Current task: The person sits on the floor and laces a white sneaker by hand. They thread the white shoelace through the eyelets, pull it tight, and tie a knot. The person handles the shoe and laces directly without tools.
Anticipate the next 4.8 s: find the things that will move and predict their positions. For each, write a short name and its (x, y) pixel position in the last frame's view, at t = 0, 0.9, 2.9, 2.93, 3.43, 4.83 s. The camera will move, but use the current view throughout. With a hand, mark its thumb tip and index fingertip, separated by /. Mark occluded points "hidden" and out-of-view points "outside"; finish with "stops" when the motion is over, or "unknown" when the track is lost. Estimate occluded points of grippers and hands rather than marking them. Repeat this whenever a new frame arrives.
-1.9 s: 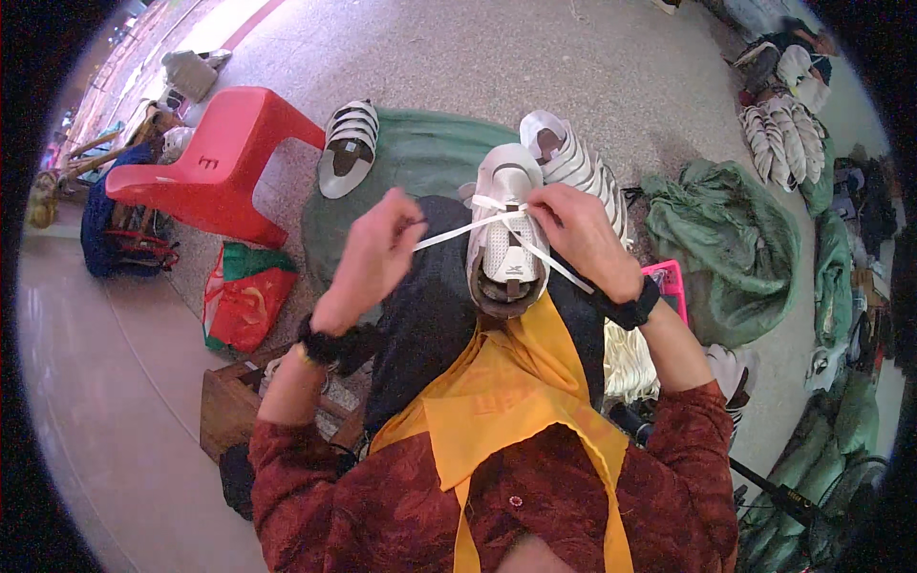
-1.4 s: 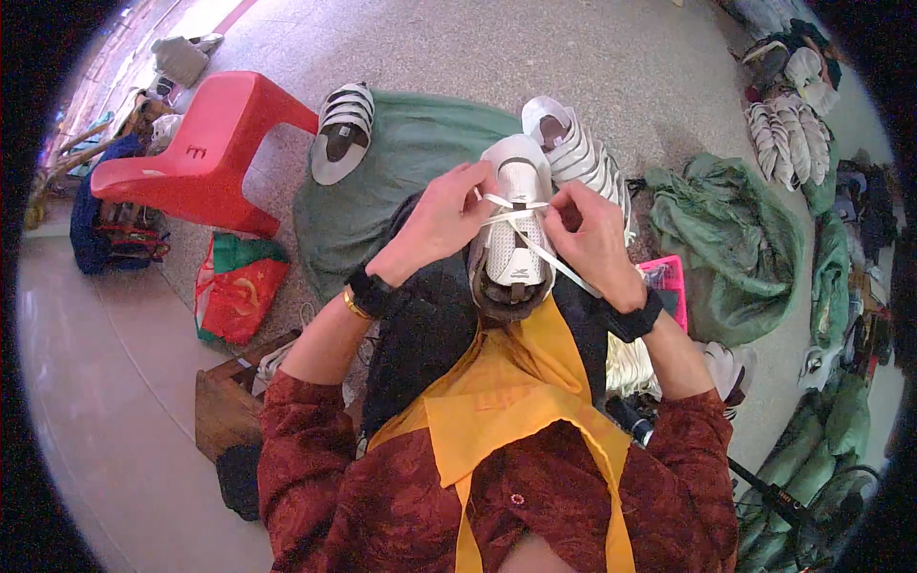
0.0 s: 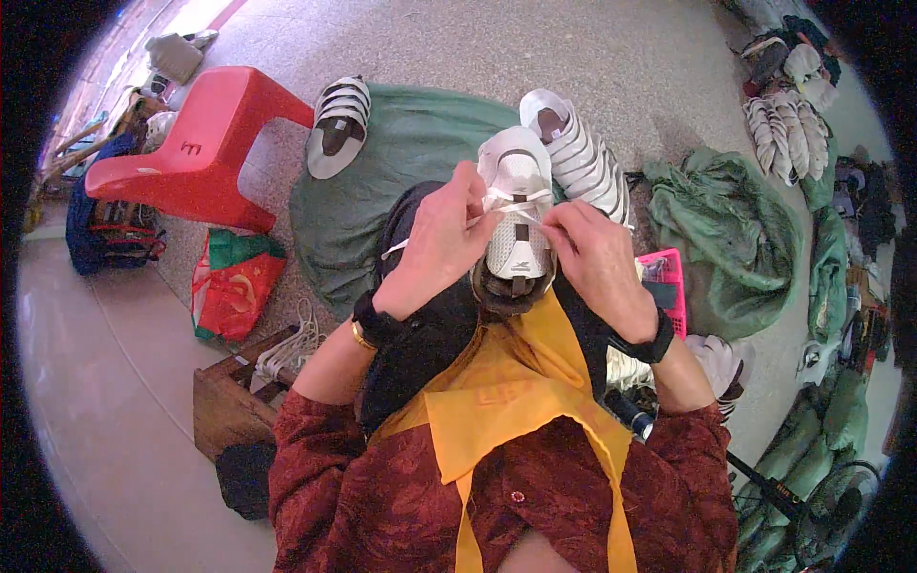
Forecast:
left hand: (493, 210)/(478, 197) (470, 242)/(459, 240) (220, 247)/(213, 245) (209, 249)/(202, 248) (162, 267)/(156, 269) (430, 288)/(419, 290)
right hand: (552, 231)/(556, 224) (560, 251)/(573, 243) (723, 301)/(721, 290) (725, 303)/(722, 292) (744, 316)/(740, 306) (575, 276)/(566, 266)

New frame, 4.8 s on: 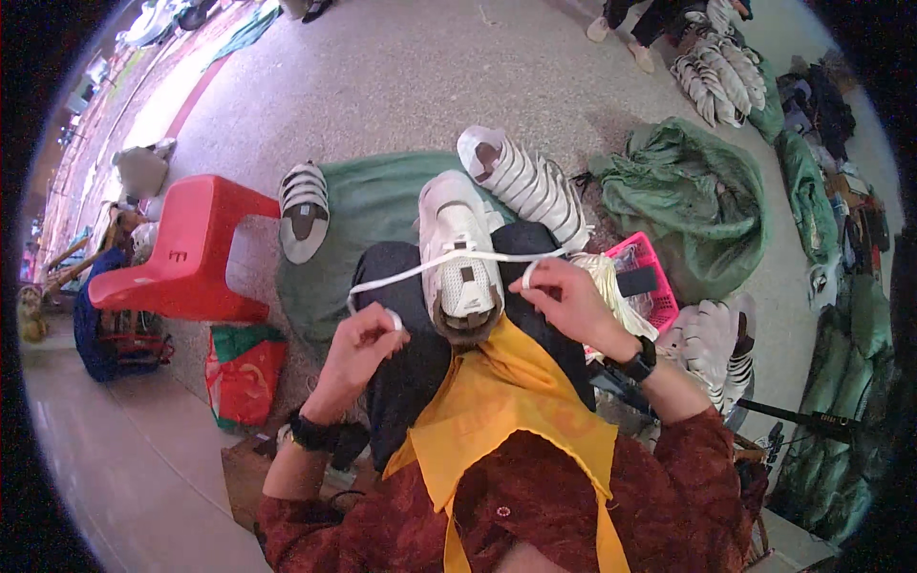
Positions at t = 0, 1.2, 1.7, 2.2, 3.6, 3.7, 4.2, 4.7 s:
left hand: (400, 336)/(391, 340) (426, 269)/(420, 272) (430, 258)/(424, 261) (425, 264)/(417, 268) (426, 276)/(421, 265) stops
right hand: (527, 290)/(516, 284) (490, 251)/(499, 253) (491, 251)/(503, 251) (485, 255)/(493, 252) (475, 276)/(480, 249) (476, 277)/(481, 251) (470, 283)/(475, 271) (455, 309)/(451, 296)

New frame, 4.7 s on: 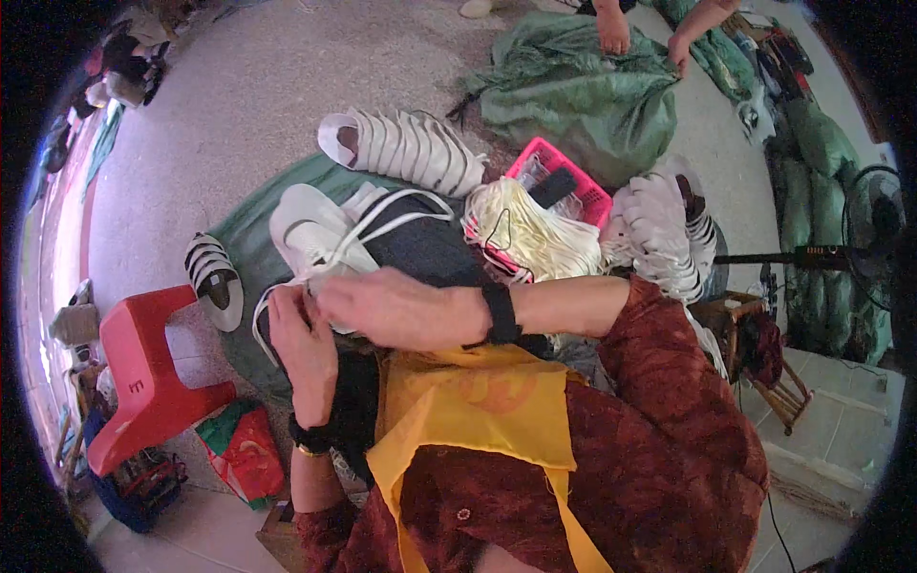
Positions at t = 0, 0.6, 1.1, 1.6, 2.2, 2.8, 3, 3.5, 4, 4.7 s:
white shoelace: (332, 259) (336, 255) (311, 272) (316, 277) (310, 268) (320, 275) (323, 275) (323, 277) (322, 272) (309, 268)
left hand: (307, 301)/(300, 292) (303, 305)/(299, 294) (316, 296)/(303, 288) (314, 291)/(303, 292) (328, 289)/(328, 287) (259, 343)/(270, 350) (257, 361)/(272, 369) (266, 369)/(253, 361) (314, 311)/(304, 315) (286, 281)/(275, 286)
right hand: (347, 319)/(338, 308) (328, 297)/(321, 284) (322, 282)/(323, 274) (364, 240)/(375, 244) (352, 161)/(344, 185) (450, 148)/(448, 166) (462, 161)/(461, 179) (473, 196)/(477, 214) (381, 321)/(371, 311) (352, 290)/(357, 276)

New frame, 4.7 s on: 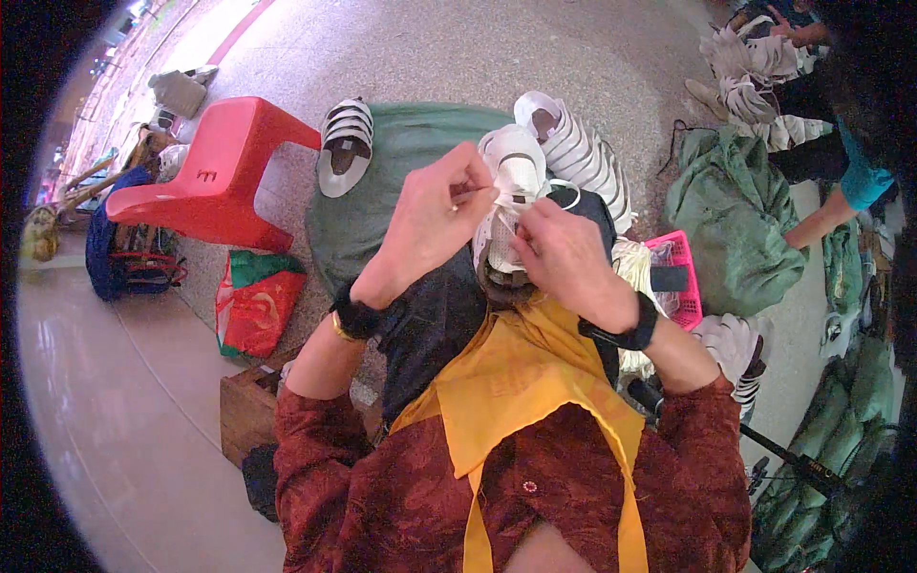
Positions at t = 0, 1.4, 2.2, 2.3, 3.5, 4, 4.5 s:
white shoelace: (509, 199) (515, 215) stops
left hand: (488, 192)/(478, 189) (473, 218)/(469, 211) (492, 226)/(485, 209) (491, 227)/(484, 211) (307, 265)/(293, 261) (425, 244)/(419, 230) (467, 232)/(459, 228)
right hand: (521, 242)/(533, 235) (585, 264)/(581, 254) (604, 265)/(602, 263) (596, 255)/(594, 250) (553, 220)/(555, 210) (555, 249)/(560, 246) (570, 238)/(574, 235)

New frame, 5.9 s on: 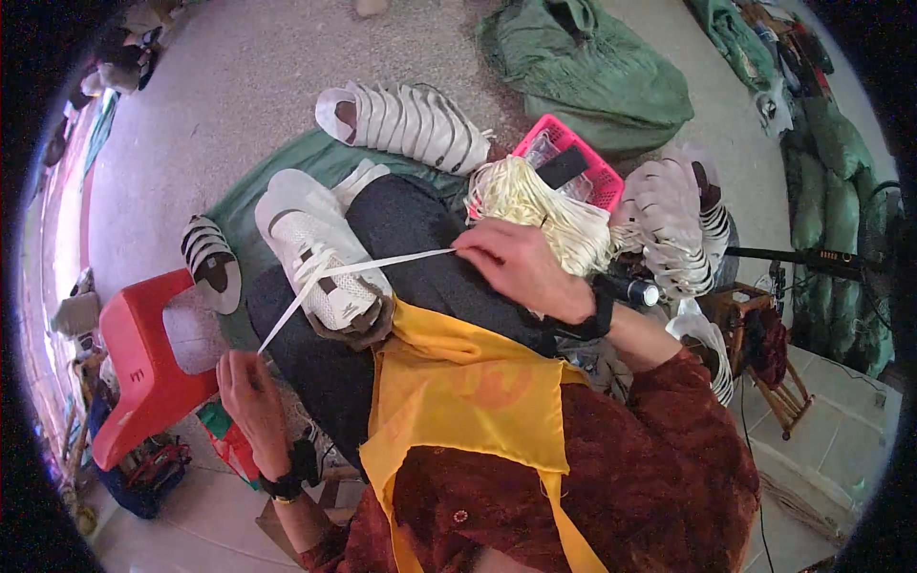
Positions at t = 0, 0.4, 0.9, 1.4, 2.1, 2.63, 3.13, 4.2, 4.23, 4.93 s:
white shoelace: (318, 271) (320, 271) (313, 271) (287, 296) (275, 306) (274, 304) (281, 298) (320, 264) stops
left hand: (255, 360)/(250, 365) (205, 399)/(206, 403) (236, 383)/(235, 388) (264, 382)/(256, 363) (266, 382)/(252, 359) (263, 383)/(252, 359) (267, 383)/(256, 358) (224, 397)/(221, 399) (220, 402)/(217, 404) (214, 418)/(211, 418)
right hand: (467, 254)/(464, 247) (546, 231)/(545, 224) (518, 242)/(515, 231) (467, 213)/(489, 207) (465, 205)/(493, 195) (464, 213)/(487, 195) (479, 238)/(499, 213) (398, 258)/(389, 247) (400, 253)/(393, 243) (516, 265)/(512, 257)

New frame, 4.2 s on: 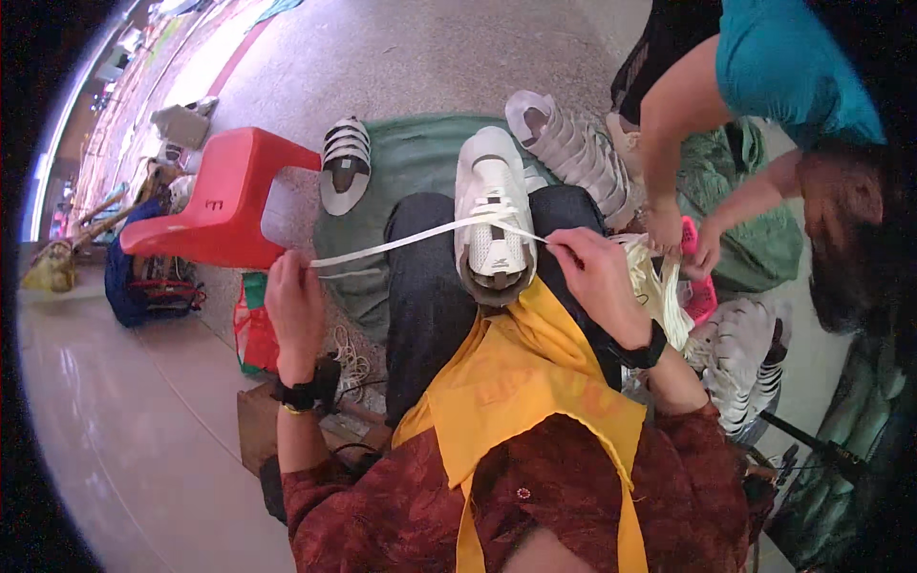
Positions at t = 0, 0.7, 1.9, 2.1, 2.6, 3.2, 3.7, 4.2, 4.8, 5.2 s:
left hand: (308, 267)/(305, 267) (284, 279)/(281, 277) (284, 266)/(279, 266) (278, 266)/(276, 267) (270, 265)/(266, 264) (213, 287)/(211, 281) (208, 289)/(202, 287) (178, 234)/(175, 238) (424, 292)/(414, 295) (444, 243)/(435, 246)
right hand: (557, 249)/(556, 238) (625, 313)/(625, 305) (622, 328)/(623, 320) (626, 331)/(627, 321) (660, 323)/(660, 313) (743, 334)/(742, 324) (733, 329)/(734, 327) (755, 297)/(747, 295) (548, 246)/(546, 243) (540, 212)/(532, 201)

